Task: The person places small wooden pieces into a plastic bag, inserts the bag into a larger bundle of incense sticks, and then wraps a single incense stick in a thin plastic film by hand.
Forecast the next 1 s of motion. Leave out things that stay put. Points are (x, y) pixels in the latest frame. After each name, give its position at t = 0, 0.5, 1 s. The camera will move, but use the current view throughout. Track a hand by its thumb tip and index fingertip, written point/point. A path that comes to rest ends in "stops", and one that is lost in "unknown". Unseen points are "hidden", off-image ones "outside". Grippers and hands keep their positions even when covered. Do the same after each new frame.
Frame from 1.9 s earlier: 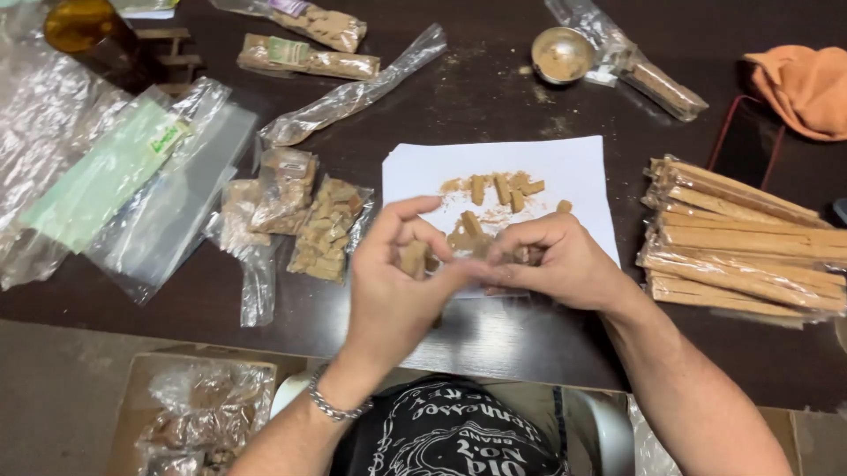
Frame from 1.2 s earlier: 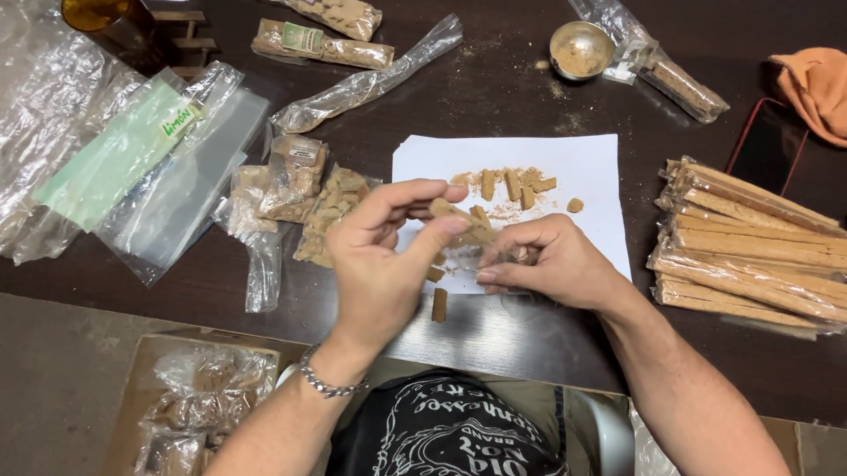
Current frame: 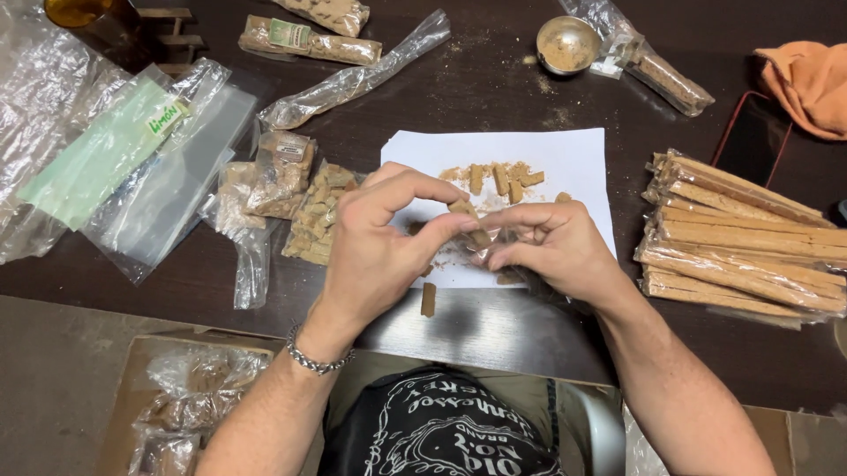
clear plastic bag: (510, 258) (533, 242) (581, 209)
small tan wooden piece: (470, 222) (524, 204) (604, 188)
left hand: (477, 219)/(461, 212) (513, 188)/(516, 179) (621, 140)/(620, 146)
right hand: (484, 264)/(478, 226) (506, 254)/(497, 197) (566, 221)/(555, 185)

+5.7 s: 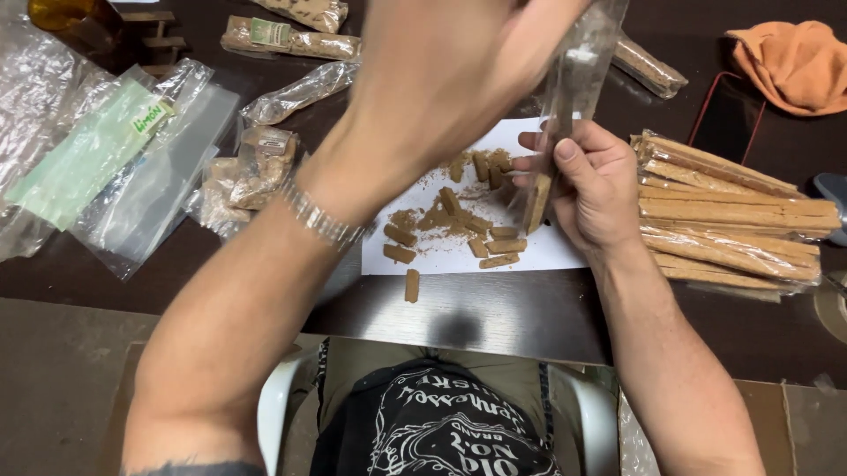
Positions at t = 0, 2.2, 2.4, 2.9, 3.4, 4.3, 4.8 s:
clear plastic bag: (566, 112) (577, 116) (574, 125) (588, 110) (579, 108) (591, 85) (577, 97)
small tan wooden piece: (537, 202) (530, 197) (528, 204) (525, 211) (521, 216) (531, 194) (532, 191)
small tan wooden piece: hidden (610, 32) (610, 65) (568, 118) (529, 171) (547, 151) (541, 157)
small tan wooden piece: (499, 260) (499, 260) (499, 260) (499, 260) (499, 260) (508, 267) (540, 58)
left hand: (562, 41)/(564, 25) outside (632, 28)/(640, 29) (617, 68)/(590, 66) (592, 42)/(560, 69) (497, 267)/(498, 273) (508, 60)/(532, 38)
right hand: (560, 144)/(549, 139) (548, 148)/(524, 147) (551, 150)/(529, 146) (555, 153)/(527, 138) (547, 154)/(529, 125) (559, 130)/(556, 107) (541, 141)/(540, 119)

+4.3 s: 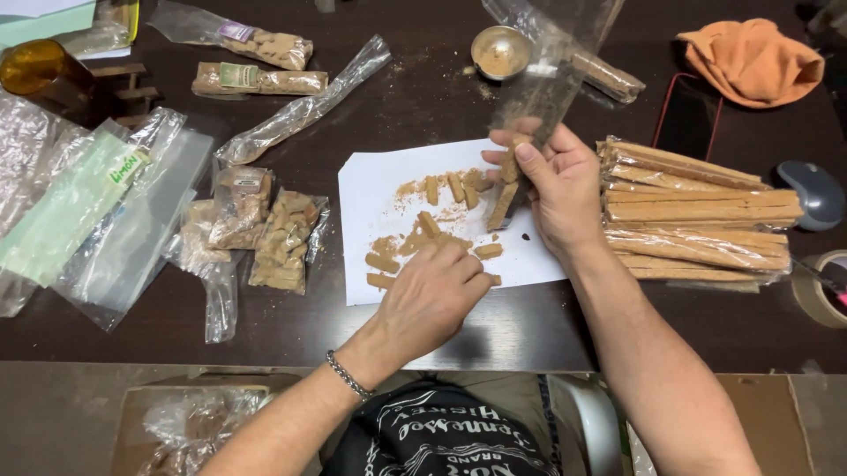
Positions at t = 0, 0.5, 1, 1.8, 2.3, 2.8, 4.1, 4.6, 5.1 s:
clear plastic bag: (545, 99) (533, 112) (516, 112) (528, 121) (533, 127) (543, 134) (532, 126) (520, 122) (516, 145)
small tan wooden piece: (502, 208) (501, 205) (501, 200) (495, 215) (489, 226) (486, 228) (503, 218) stops
small tan wooden piece: (512, 165) (506, 171) (503, 175) (497, 182) (497, 187) (508, 188) stops
small tan wooden piece: (487, 280) (476, 85) (524, 40) (514, 131) (524, 136) (542, 138) (525, 136) (522, 141) (525, 144)
small tan wooden piece: (380, 280) (380, 280) (380, 280) (380, 280) (380, 280) (380, 280) (455, 92) (481, 108) (498, 118)
left hand: (477, 281)/(478, 287) (446, 91)/(464, 71) (524, 7)/(517, 7) (513, 134)/(492, 138) (519, 127)/(492, 134) (537, 130)/(511, 137) (438, 95)/(454, 70) unknown
right hand: (520, 145)/(516, 122) (504, 157)/(501, 136) (499, 162)/(492, 146) (502, 163)/(497, 132) (513, 159)/(498, 142) (522, 154)/(523, 133) (512, 154)/(506, 142) stops

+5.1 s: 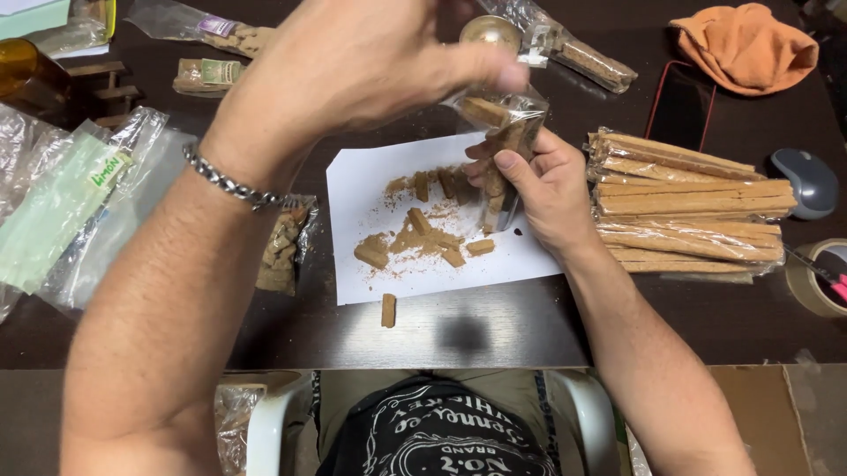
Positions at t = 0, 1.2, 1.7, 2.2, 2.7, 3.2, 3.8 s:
clear plastic bag: (503, 139) (514, 114) (513, 118) (512, 117) (516, 120) (517, 119) (508, 122)
small tan wooden piece: (512, 138) (513, 129) (510, 129) (517, 120) (516, 119) (522, 115) (515, 122)
small tan wooden piece: (484, 111) (489, 116) (484, 114) (492, 103) (494, 114) (500, 118) (486, 130)
left hand: (504, 118)/(443, 43) (498, 103)/(479, 61) (483, 91)/(455, 88) (458, 88)/(464, 90) (486, 117)/(461, 90) (483, 138)/(466, 127) (496, 93)/(482, 107)
right hand: (498, 152)/(490, 136) (499, 146)/(490, 126) (501, 148)/(489, 125) (506, 145)/(494, 128) (506, 144)/(493, 123) (511, 138)/(500, 121) (505, 143)/(493, 121)

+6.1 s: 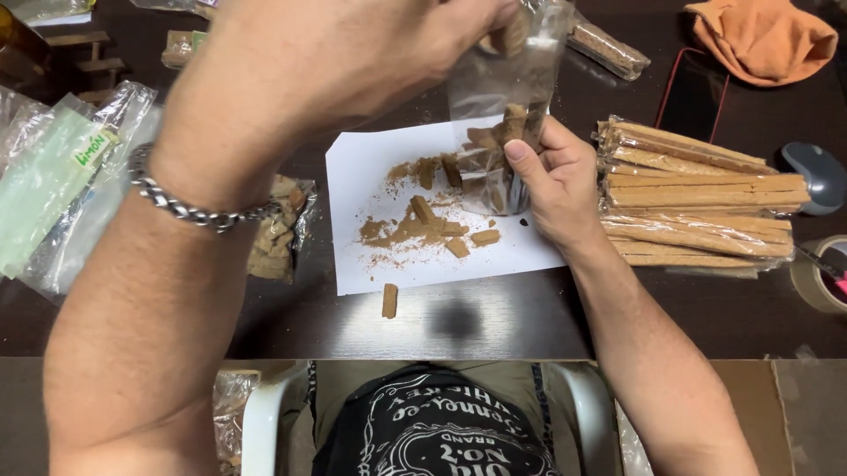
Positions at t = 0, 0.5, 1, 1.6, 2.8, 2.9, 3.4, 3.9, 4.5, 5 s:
clear plastic bag: (507, 103) (511, 105) (517, 107) (528, 103) (538, 108) (536, 108) (533, 110) (530, 111) (544, 115) (541, 119)
small tan wooden piece: hidden hidden hidden (511, 163) (524, 147) (523, 147) (521, 152) (519, 149) (530, 143) (527, 145)
small tan wooden piece: (515, 123) (522, 118) (527, 114) (534, 109) (553, 96) (551, 96) (548, 95) (546, 99) (567, 88) (564, 91)
small tan wooden piece: hidden hidden hidden hidden (504, 143) (503, 145) (500, 143) (489, 158) (495, 174) (488, 181)
small tan wooden piece: hidden hidden hidden (504, 97) (516, 96) (514, 96) (510, 101) (505, 118) (506, 142) (500, 150)
right hand: (507, 134)/(500, 138) (515, 136)/(503, 118) (515, 137)/(504, 109) (524, 132)/(514, 99) (543, 119)/(528, 96) (544, 117)/(528, 96) (538, 117)/(525, 99) (537, 121)/(523, 104) (555, 113)/(541, 103) (553, 116)/(540, 104)

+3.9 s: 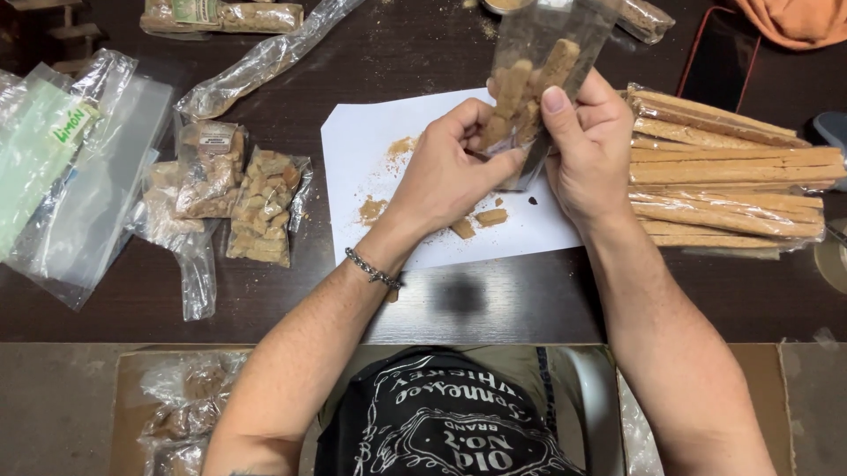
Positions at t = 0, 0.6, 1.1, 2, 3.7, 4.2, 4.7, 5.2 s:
clear plastic bag: (540, 79) (556, 84) (552, 88) (554, 90) (584, 40) (557, 58) (556, 65) (577, 64)
small tan wooden piece: (516, 174) (520, 166) (518, 167) (514, 172) (526, 146) (525, 153) (523, 157) (512, 166)
small tan wooden piece: (559, 65) (583, 52) (579, 55) (582, 49) (572, 59) (559, 75) (560, 74) (571, 63)
small tan wooden piece: (494, 132) (500, 150) (493, 157) (496, 175) (510, 138) (506, 144) (503, 149) (500, 155)
small tan wooden piece: (512, 87) (513, 114) (507, 123) hidden hidden hidden hidden (523, 105)
small tan wooden piece: hidden hidden hidden hidden outside (518, 45) (520, 94) hidden
left hand: (520, 153)/(498, 147) (519, 168)/(509, 142) (508, 165)/(505, 157) (532, 124)/(504, 115) outside unknown
right hand: (548, 90)/(532, 71) (569, 81)/(552, 69) (566, 85)/(551, 71) (567, 81)/(552, 65) (549, 82)/(548, 59) (534, 89)/(537, 72) (535, 95)/(537, 72) (552, 87)/(546, 62)

